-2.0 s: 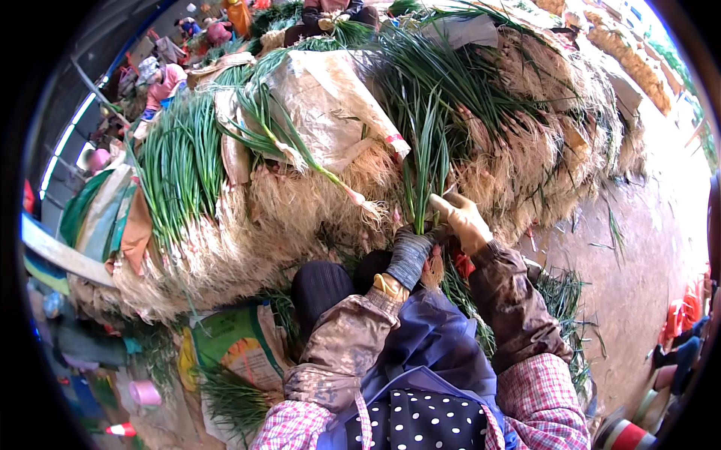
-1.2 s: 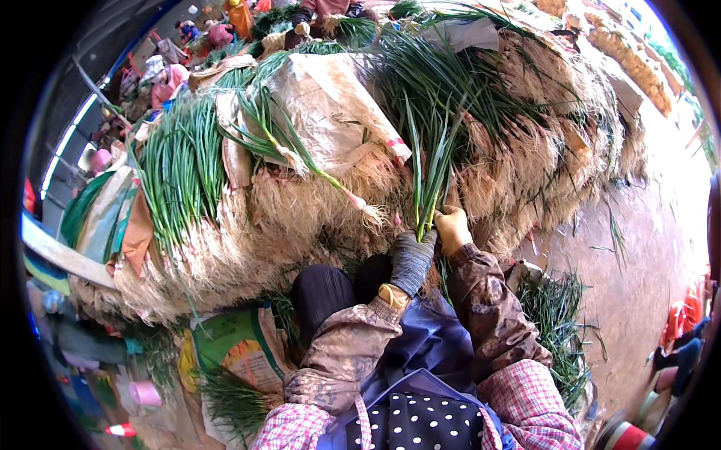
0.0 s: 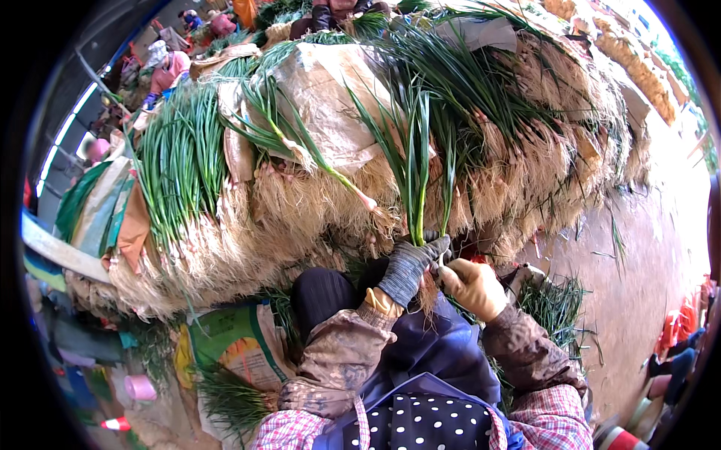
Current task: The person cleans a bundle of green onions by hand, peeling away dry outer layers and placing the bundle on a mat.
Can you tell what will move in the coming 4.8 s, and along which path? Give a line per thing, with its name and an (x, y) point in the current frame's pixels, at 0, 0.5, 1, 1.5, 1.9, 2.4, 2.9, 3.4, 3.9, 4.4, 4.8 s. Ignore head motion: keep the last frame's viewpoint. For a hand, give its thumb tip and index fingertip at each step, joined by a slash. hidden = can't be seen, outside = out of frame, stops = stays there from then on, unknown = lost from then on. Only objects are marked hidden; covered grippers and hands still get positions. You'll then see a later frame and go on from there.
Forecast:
bundle of green onions: (416, 202) (419, 199) (415, 200) (428, 195) (420, 191) (419, 195) (416, 198) (417, 198) (416, 200) (418, 200) (377, 204)
left hand: (446, 235)/(446, 245) (448, 244)/(447, 242) (443, 241)/(446, 238) (449, 238)/(448, 238) (445, 235)/(444, 228) (446, 230)/(445, 228) (441, 236)/(434, 234) (440, 240)/(433, 232) (439, 236)/(433, 234) (431, 241)/(427, 233) (429, 246)/(421, 227)
right hand: (444, 274)/(449, 272) (449, 214)/(435, 208) (460, 212)/(431, 209) (467, 215)/(464, 216) (459, 199)/(469, 197) (464, 203)/(445, 218) (451, 221)/(447, 218) (448, 250)/(455, 245) (453, 208)/(441, 214) (440, 217)/(433, 219) (459, 231)/(466, 222)

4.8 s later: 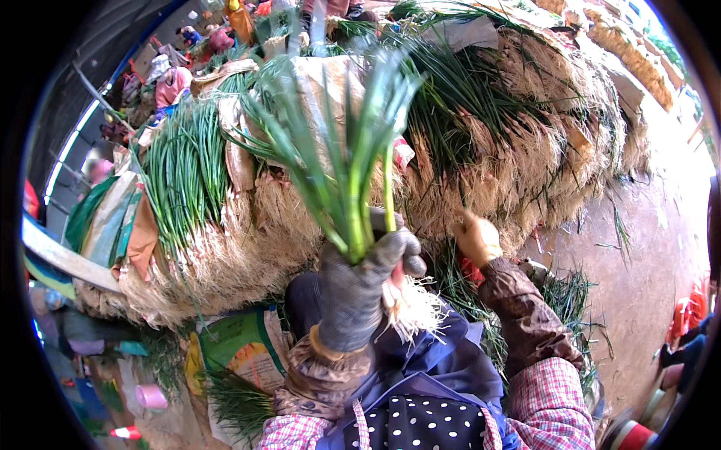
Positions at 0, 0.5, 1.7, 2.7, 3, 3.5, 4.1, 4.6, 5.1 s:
bundle of green onions: (351, 202) (343, 184) (396, 201) (388, 197) (391, 192) (393, 193) (382, 191) (393, 197) (386, 198)
left hand: (402, 238)/(396, 221) (396, 212)/(397, 201) (439, 242)/(428, 242) (426, 232)/(424, 226) (427, 231)/(427, 227) (429, 232)/(427, 224) (429, 224)/(429, 218) (435, 229)/(429, 232) (427, 230)/(425, 233)
right hand: (452, 229)/(459, 220) (458, 261)/(464, 261) (448, 212)/(441, 215) (516, 350)/(517, 337) (462, 177)/(463, 161) (483, 299)/(486, 293) (458, 183)/(462, 185) (428, 212)/(434, 215) (434, 220)/(432, 218)

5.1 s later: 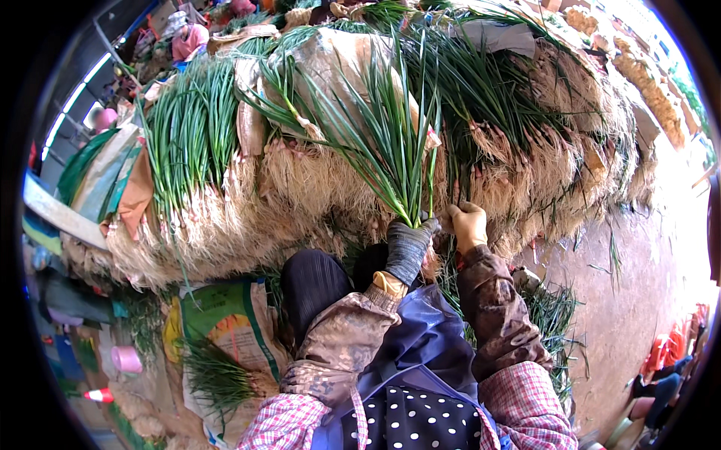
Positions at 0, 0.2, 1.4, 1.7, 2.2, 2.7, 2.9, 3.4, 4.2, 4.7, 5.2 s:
left hand: (437, 224)/(435, 227) (433, 219)/(431, 218) (435, 217)/(431, 216) (439, 217)/(438, 221) (442, 224)/(440, 229) (442, 218)/(439, 218) (440, 220)/(436, 222) (430, 224)/(427, 226) (431, 214)/(430, 203) (439, 224)/(433, 230) (436, 227)/(428, 220)
right hand: (443, 215)/(442, 213) (446, 244)/(450, 235) (444, 229)/(441, 229) (466, 160)/(481, 152) (444, 245)/(446, 244) (443, 194)/(433, 196) (442, 193)/(435, 195) (455, 172)/(463, 150) (502, 183)/(494, 185) (456, 201)/(451, 207) (468, 189)/(467, 194)

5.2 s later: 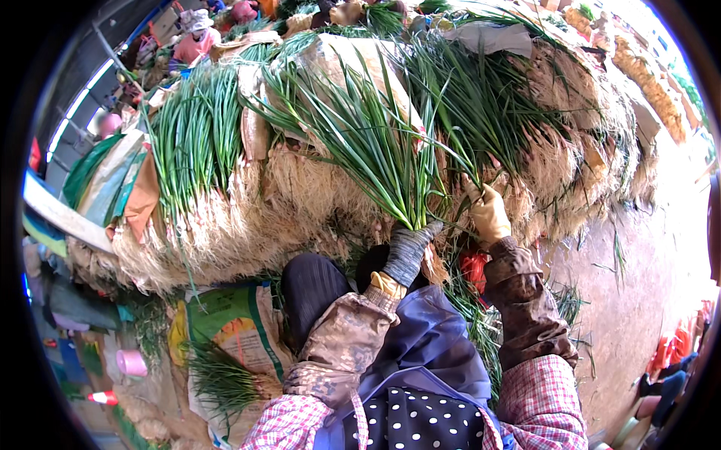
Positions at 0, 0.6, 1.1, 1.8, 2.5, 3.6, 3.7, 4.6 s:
bundle of green onions: (400, 191) (400, 192) (400, 194) (383, 193) (392, 195) (392, 195) (390, 196) (400, 197)
left hand: (435, 227)/(427, 220) (436, 229)/(427, 216) (438, 227)/(439, 211) (412, 231)/(428, 207) (439, 230)/(432, 232) (433, 229)/(427, 228) (431, 228)/(424, 226) (441, 233)/(436, 230)
right hand: (466, 189)/(465, 194) (472, 189)/(469, 185) (481, 301)/(486, 294) (463, 218)/(465, 213) (442, 227)/(448, 231) (439, 212)/(440, 215) (436, 233)/(439, 236) (443, 248)/(442, 244)

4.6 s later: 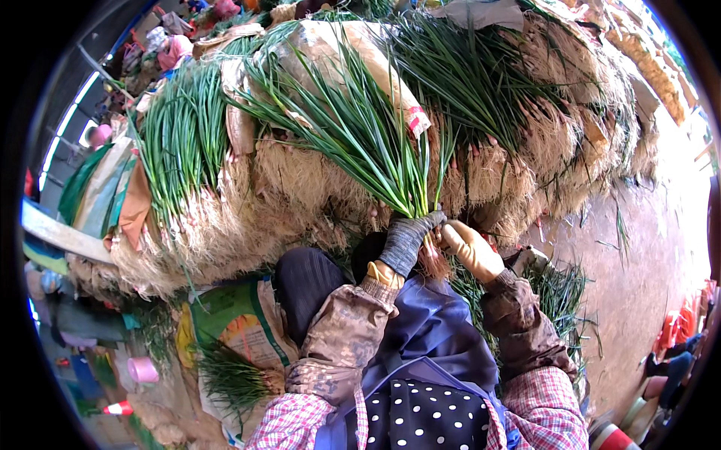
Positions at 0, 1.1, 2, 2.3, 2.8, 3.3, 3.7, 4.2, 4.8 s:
bundle of green onions: (398, 180) (385, 179) (396, 179) (396, 179) (401, 181) (398, 179) (400, 177) (403, 177) (418, 182)
left hand: (442, 215)/(437, 213) (437, 209)/(431, 203) (439, 206)/(435, 207) (436, 215)/(431, 218) (437, 217)/(430, 214) (436, 214)/(431, 205) (439, 217)/(435, 211) (440, 214)/(431, 212) (461, 222)/(462, 216)
right hand: (445, 231)/(444, 227) (451, 185)/(463, 186) (446, 180)/(438, 180) (433, 183)/(425, 182) (442, 175)/(438, 181) (454, 260)/(461, 253) (445, 237)/(448, 236) (440, 192)/(437, 195) (520, 175)/(532, 171)

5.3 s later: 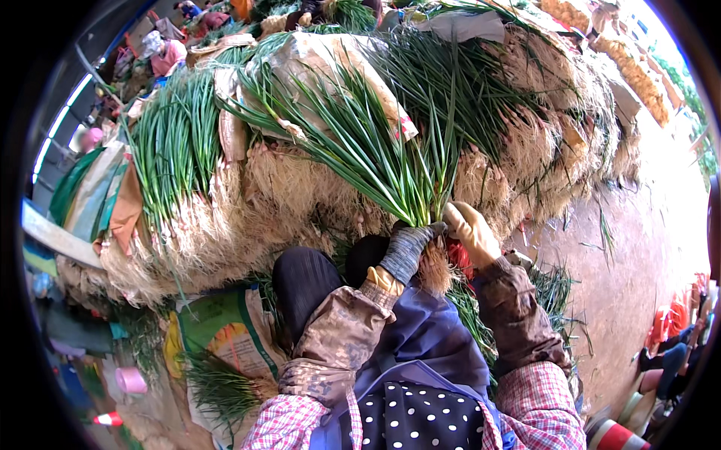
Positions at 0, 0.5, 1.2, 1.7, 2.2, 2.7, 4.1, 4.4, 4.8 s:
bundle of green onions: (406, 189) (408, 188) (392, 185) (401, 187) (396, 187) (399, 190) (382, 195) stops
thin green onion stalks: hidden hidden hidden hidden hidden hidden (450, 214) (498, 228) (506, 205)
left hand: (443, 225)/(438, 219) (441, 227)/(431, 217) (436, 220)/(432, 207) (437, 220)/(436, 219) (435, 215)/(431, 213) (428, 217)/(426, 213) (421, 229)/(416, 216) stops
right hand: (450, 210)/(445, 214) (432, 201)/(431, 201) (493, 183)/(506, 172) (451, 227)/(449, 230) (441, 192)/(435, 193) (431, 204)/(432, 204) (438, 226)/(442, 223) (487, 239)/(480, 238) (502, 203)/(495, 204)

